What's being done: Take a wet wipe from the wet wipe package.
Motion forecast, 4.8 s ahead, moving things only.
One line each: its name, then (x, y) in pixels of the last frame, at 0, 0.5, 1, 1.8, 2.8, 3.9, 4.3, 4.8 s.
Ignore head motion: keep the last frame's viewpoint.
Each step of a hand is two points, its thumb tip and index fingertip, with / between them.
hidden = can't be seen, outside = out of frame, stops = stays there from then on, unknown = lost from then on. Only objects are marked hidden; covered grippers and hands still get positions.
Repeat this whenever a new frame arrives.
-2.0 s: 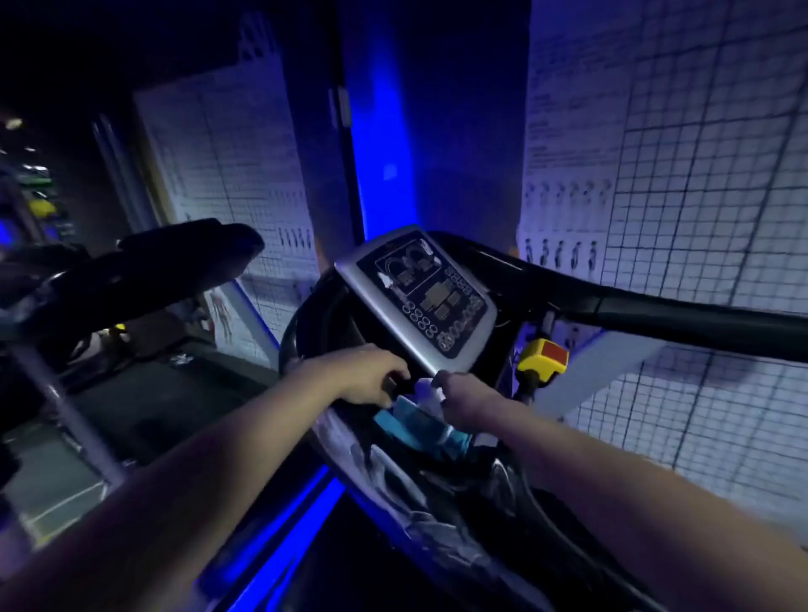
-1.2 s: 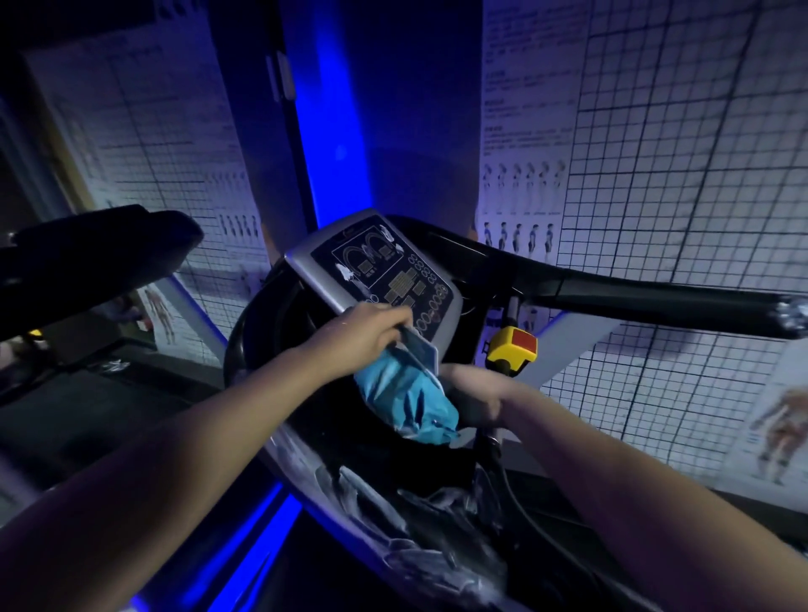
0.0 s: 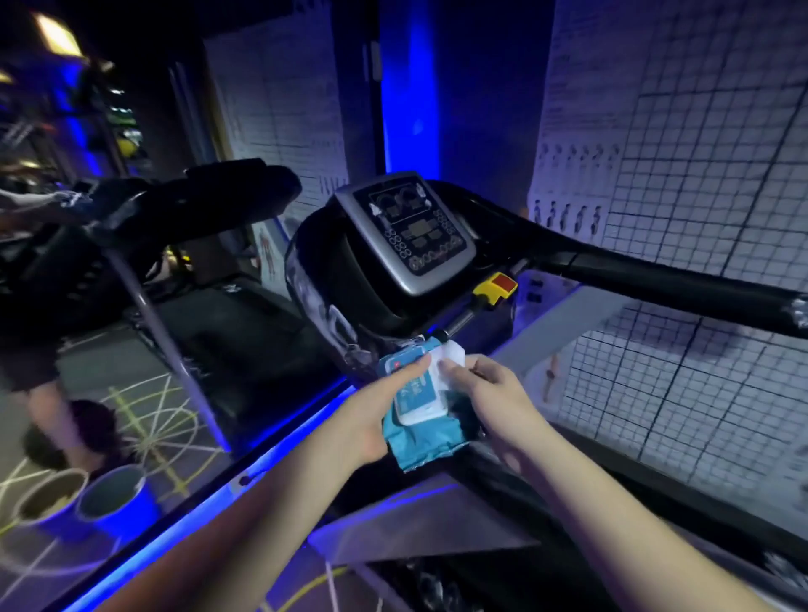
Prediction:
teal wet wipe package: (424, 406) (348, 424) (293, 431) (304, 408) (272, 420) (259, 432) (264, 428) (288, 433)
white wet wipe: (451, 360) (365, 384) (291, 395) (295, 374) (256, 408) (268, 422) (273, 422) (284, 419)
left hand: (447, 362)/(445, 375) (317, 358)/(362, 385) (273, 427)/(283, 419) (292, 399)/(304, 393) (269, 416)/(277, 403) (250, 409)/(253, 415) (272, 414)/(268, 411) (282, 422)/(279, 407)
right hand: (442, 364)/(446, 377) (353, 387)/(359, 392) (292, 383)/(301, 389) (307, 349)/(304, 350) (263, 410)/(261, 419) (278, 401)/(276, 417) (280, 400)/(280, 408) (298, 389)/(298, 402)

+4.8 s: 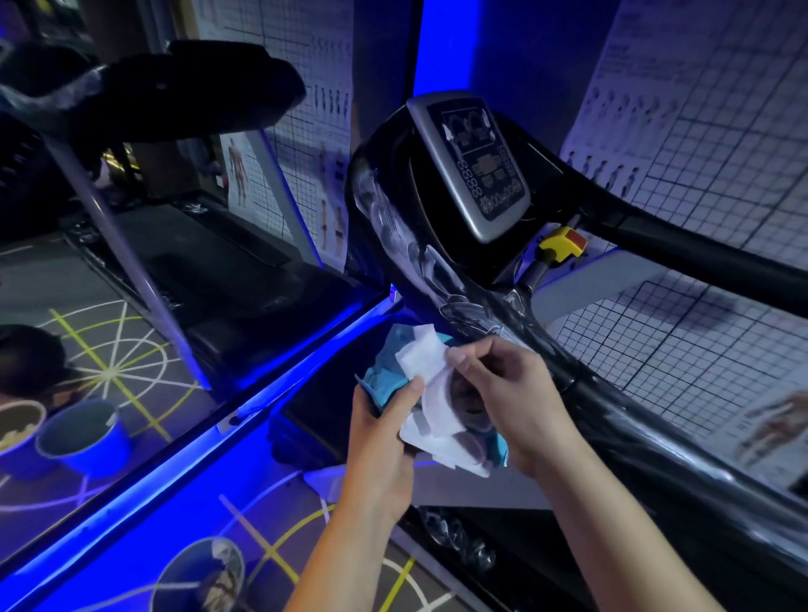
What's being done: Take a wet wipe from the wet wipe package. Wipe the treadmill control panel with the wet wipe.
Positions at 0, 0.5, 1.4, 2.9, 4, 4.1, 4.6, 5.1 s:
teal wet wipe package: (429, 399) (419, 388) (409, 389) (303, 291) (287, 257) (288, 257) (292, 252) (285, 254)
white wet wipe: (438, 385) (500, 338) (443, 395) (400, 256) (379, 166) (374, 166) (363, 187) (365, 186)
left hand: (424, 386)/(407, 367) (404, 383)/(383, 366) (402, 380)/(382, 358) (292, 284)/(271, 282) (278, 249)/(266, 242) stops
right hand: (456, 349)/(455, 365) (626, 278)/(614, 288) (443, 403)/(438, 397) (398, 238)/(381, 234) (394, 178)/(373, 150) (381, 177)/(370, 158) (381, 194)/(356, 176) (385, 190)/(370, 185)

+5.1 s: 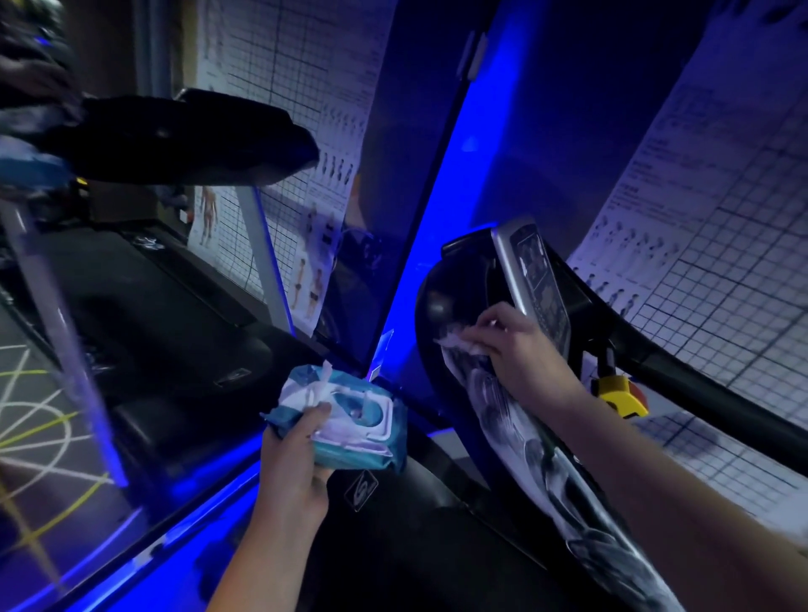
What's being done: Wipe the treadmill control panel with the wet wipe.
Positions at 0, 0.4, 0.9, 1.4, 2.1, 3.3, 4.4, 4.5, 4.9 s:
teal wet wipe package: (338, 418) (343, 423) (354, 416) (354, 417) (367, 432) (379, 434) (389, 457) (392, 457) (398, 471)
white wet wipe: (460, 341) (453, 334) (472, 355) (495, 389) (492, 373) (500, 400) (505, 405) (517, 429) (528, 436)
left hand: (332, 408)/(314, 387) (335, 412)/(319, 392) (345, 407)/(328, 391) (348, 408)/(331, 389) (360, 422)/(343, 403) (372, 425)/(353, 407) (384, 446)/(369, 423) (385, 447)/(370, 424) (392, 460)/(379, 436)
right hand: (487, 351)/(468, 342) (472, 334)/(456, 334) (477, 365)/(473, 363) (507, 390)/(498, 381) (498, 373)/(494, 372) (504, 416)/(512, 389) (514, 407)/(508, 398) (529, 436)/(524, 422) (532, 440)/(538, 413)

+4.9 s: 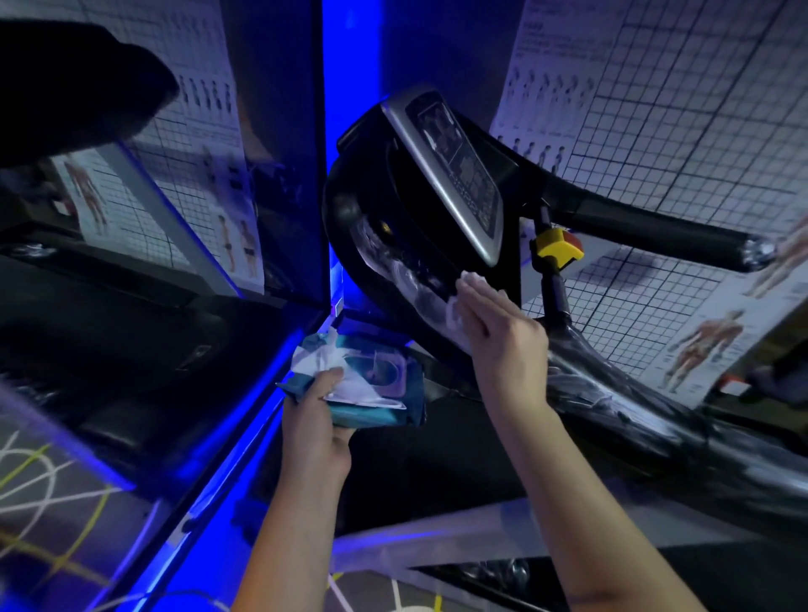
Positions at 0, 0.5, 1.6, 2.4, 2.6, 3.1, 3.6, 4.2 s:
teal wet wipe package: (356, 382) (379, 397) (365, 395) (310, 376) (307, 376) (289, 378) (283, 382) (287, 387)
white wet wipe: (462, 307) (520, 350) (519, 289) (348, 201) (353, 240) (352, 251) (345, 217) (353, 242)
left hand: (345, 374)/(329, 358) (365, 390)/(354, 373) (353, 383)/(330, 363) (292, 368)/(269, 349) (292, 370)/(267, 354) (271, 370)/(254, 355) (264, 372)/(245, 360) (270, 380)/(245, 362)
right hand: (466, 309)/(467, 282) (538, 352)/(537, 328) (533, 265)/(531, 256) (374, 213)/(352, 207) (398, 252)/(353, 242) (376, 245)/(362, 256) (384, 214)/(354, 224) (382, 233)/(360, 249)

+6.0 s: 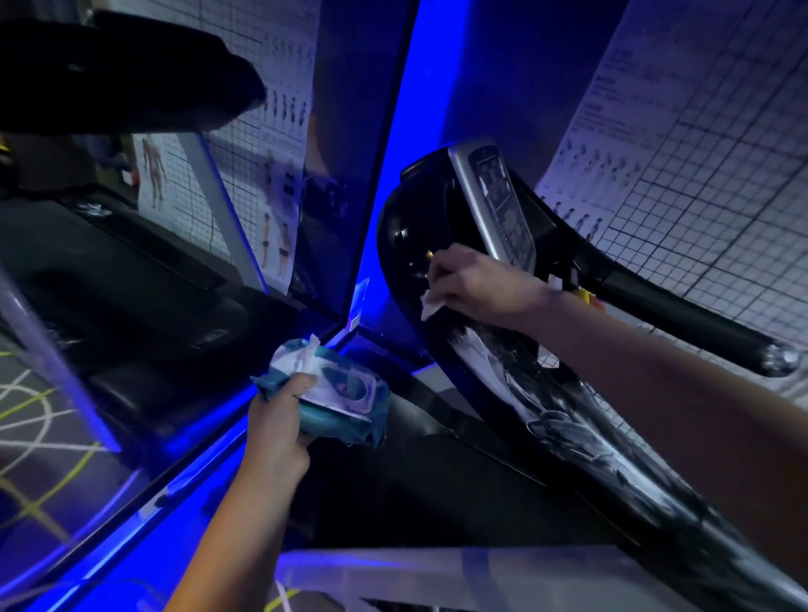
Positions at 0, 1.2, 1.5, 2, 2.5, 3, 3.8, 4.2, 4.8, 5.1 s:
teal wet wipe package: (326, 390) (353, 399) (356, 404) (366, 406) (368, 410) (359, 406) (354, 407) (354, 406) (359, 409) (357, 413)
white wet wipe: (432, 303) (478, 336) (486, 342) (475, 333) (506, 380) (473, 395) (474, 395) (435, 314) (447, 346) (487, 400)
left hand: (316, 380)/(307, 364) (344, 388)/(333, 371) (348, 392)/(336, 375) (358, 394)/(346, 376) (360, 396)/(348, 378) (354, 396)/(339, 378) (347, 396)/(335, 378) (345, 392)/(334, 376) (350, 396)/(338, 376) (351, 402)/(338, 385)
right hand: (440, 300)/(434, 308) (491, 330)/(483, 326) (493, 339)/(485, 336) (491, 327)/(479, 324) (512, 367)/(509, 372) (467, 380)/(480, 390) (478, 388)/(486, 397) (437, 308)/(439, 310) (460, 337)/(441, 344) (507, 414)/(495, 415)

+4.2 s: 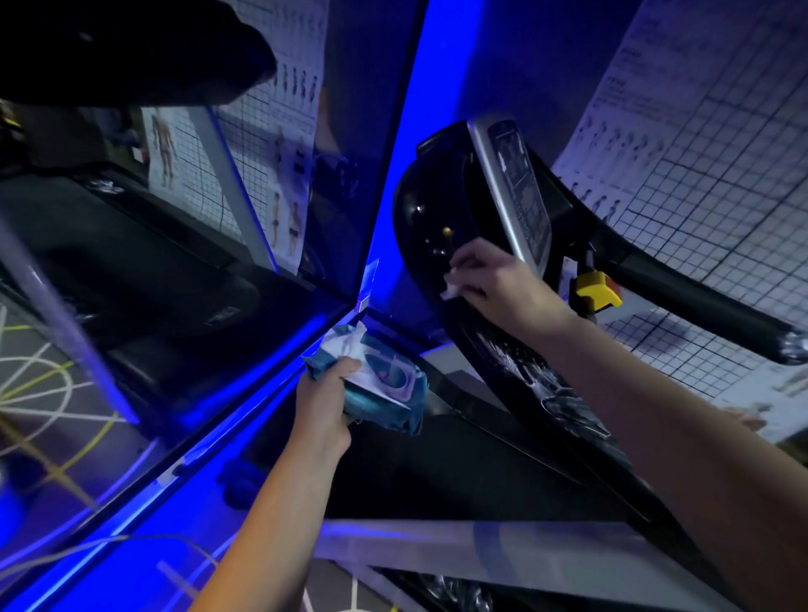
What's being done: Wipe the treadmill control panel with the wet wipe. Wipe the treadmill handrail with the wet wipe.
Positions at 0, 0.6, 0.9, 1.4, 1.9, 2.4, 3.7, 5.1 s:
teal wet wipe package: (369, 380) (373, 382) (372, 387) (380, 391) (390, 379) (395, 365) (418, 397) (437, 422)
white wet wipe: (452, 289) (464, 321) (503, 375) (492, 338) (513, 374) (581, 389) (536, 381) (611, 435)
left hand: (360, 366)/(349, 350) (365, 369)/(353, 350) (366, 375)/(352, 359) (374, 379)/(365, 363) (383, 370)/(367, 347) (389, 359)/(364, 333) (411, 386)/(387, 357) (431, 412)/(415, 382)
right hand: (455, 283)/(456, 285) (477, 312)/(457, 319) (522, 390)/(510, 390) (502, 354)/(490, 338) (511, 386)/(504, 370) (571, 397)/(573, 385) (533, 403)/(533, 387) (604, 451)/(609, 434)

